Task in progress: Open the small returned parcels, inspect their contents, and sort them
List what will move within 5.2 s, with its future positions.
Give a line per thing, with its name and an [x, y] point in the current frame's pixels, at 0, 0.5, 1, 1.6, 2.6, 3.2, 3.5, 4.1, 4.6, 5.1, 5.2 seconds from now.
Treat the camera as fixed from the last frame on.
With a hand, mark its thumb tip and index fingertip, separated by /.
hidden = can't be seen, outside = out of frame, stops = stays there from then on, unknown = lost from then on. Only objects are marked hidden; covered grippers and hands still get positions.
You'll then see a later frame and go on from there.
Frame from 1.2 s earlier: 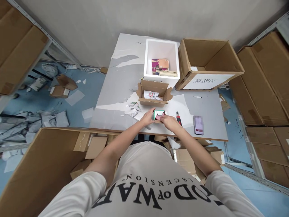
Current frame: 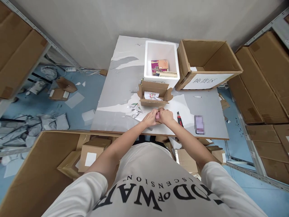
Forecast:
pink thermos bottle: [158, 115] [160, 115] [168, 109] [164, 100] [163, 105] [169, 111] [170, 111] [168, 108] [170, 107] stops
left hand: [161, 124]/[159, 114] [161, 122]/[159, 110] [161, 122]/[157, 108] [163, 123]/[155, 107] [167, 122]/[156, 99] [162, 124]/[161, 112] [157, 122]/[165, 120] [167, 126]/[158, 114] [155, 117]/[167, 118] [162, 121]/[162, 113] [164, 122]/[161, 114]
right hand: [157, 120]/[161, 113] [161, 120]/[162, 113] [172, 109]/[174, 99] [180, 107]/[178, 103] [176, 114]/[173, 108] [180, 93]/[178, 92] [187, 93]/[178, 91] [175, 100]/[179, 92] [182, 96]/[173, 91] [187, 94]/[187, 85] [190, 93]/[186, 84]

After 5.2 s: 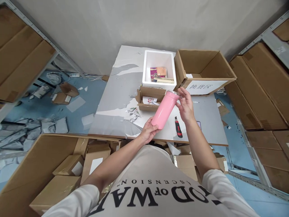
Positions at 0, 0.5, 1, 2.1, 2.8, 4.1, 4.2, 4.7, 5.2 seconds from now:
pink thermos bottle: [165, 110] [164, 113] [161, 114] [166, 116] [160, 118] [156, 119] [155, 119] hidden hidden
left hand: [159, 126]/[157, 118] [165, 134]/[155, 120] [162, 131]/[152, 119] [154, 118]/[155, 114] [153, 118]/[156, 114] [152, 118]/[154, 114] [152, 117]/[154, 114] [153, 118]/[152, 112] [153, 120]/[152, 117]
right hand: [182, 98]/[180, 90] [175, 97]/[171, 97] [169, 99]/[171, 99] [173, 119]/[177, 113] [165, 120]/[166, 114] [157, 126]/[152, 122] [156, 126]/[152, 122] [156, 132]/[152, 122] [162, 122]/[162, 115]

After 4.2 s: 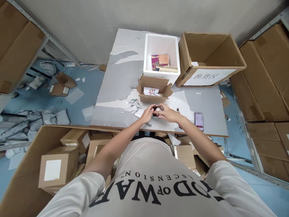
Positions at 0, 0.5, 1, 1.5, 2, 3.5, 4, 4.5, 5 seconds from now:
green and white product box: [156, 112] [158, 113] [159, 113] [158, 112] [158, 111] [216, 55] [199, 66] hidden hidden
left hand: [154, 109]/[156, 105] [155, 110]/[154, 103] [155, 111]/[153, 108] [155, 116]/[157, 111] [157, 116]/[155, 107] [151, 113]/[147, 99] [151, 110]/[146, 98] [142, 103]/[135, 94] [144, 105]/[142, 99]
right hand: [158, 117]/[154, 114] [159, 123]/[154, 114] [165, 114]/[165, 106] [163, 106]/[161, 107] [160, 116]/[157, 108] [215, 53]/[226, 49] [198, 70]/[202, 70] [199, 78]/[207, 71] [162, 106]/[162, 101]

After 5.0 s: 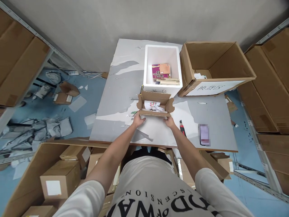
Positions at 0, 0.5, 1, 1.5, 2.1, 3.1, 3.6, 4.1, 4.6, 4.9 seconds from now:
small cardboard mailer box: [155, 105] [157, 117] [158, 123] [157, 123] [159, 128] [159, 126] [158, 125] [158, 126] stops
red and black utility knife: [182, 129] [182, 129] [182, 129] [182, 129] [182, 129] [182, 129] [183, 129] [179, 118] [156, 124] [161, 127]
left hand: [145, 119]/[143, 112] [143, 126]/[141, 119] [145, 133]/[143, 127] [146, 138]/[145, 131] [148, 133]/[142, 126] [151, 126]/[145, 124] [150, 126]/[143, 123] [155, 133]/[154, 126] [157, 137]/[153, 126] [156, 137]/[153, 126]
right hand: [164, 119]/[163, 113] [170, 127]/[169, 124] [174, 134]/[172, 130] [168, 138]/[169, 133] [173, 135]/[174, 130] [171, 126]/[170, 127] [180, 133]/[184, 130] [177, 125]/[174, 116] [159, 126]/[151, 123] [167, 127]/[157, 124]

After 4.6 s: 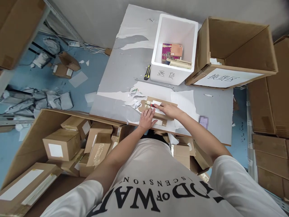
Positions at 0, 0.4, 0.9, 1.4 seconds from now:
red and black utility knife: [159, 107] [163, 110] [188, 118] [188, 117]
right hand: [162, 110]/[154, 105] [169, 111]/[159, 107] [198, 123]/[184, 116] [188, 124]/[190, 118]

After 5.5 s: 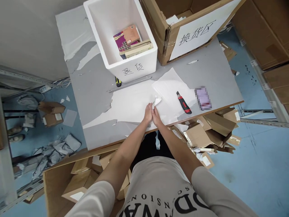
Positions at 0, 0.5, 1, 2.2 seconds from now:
bunch of torn white paper scraps: [155, 103] [202, 132] hidden hidden
left hand: [150, 105]/[153, 103] [205, 130]/[205, 126] unknown

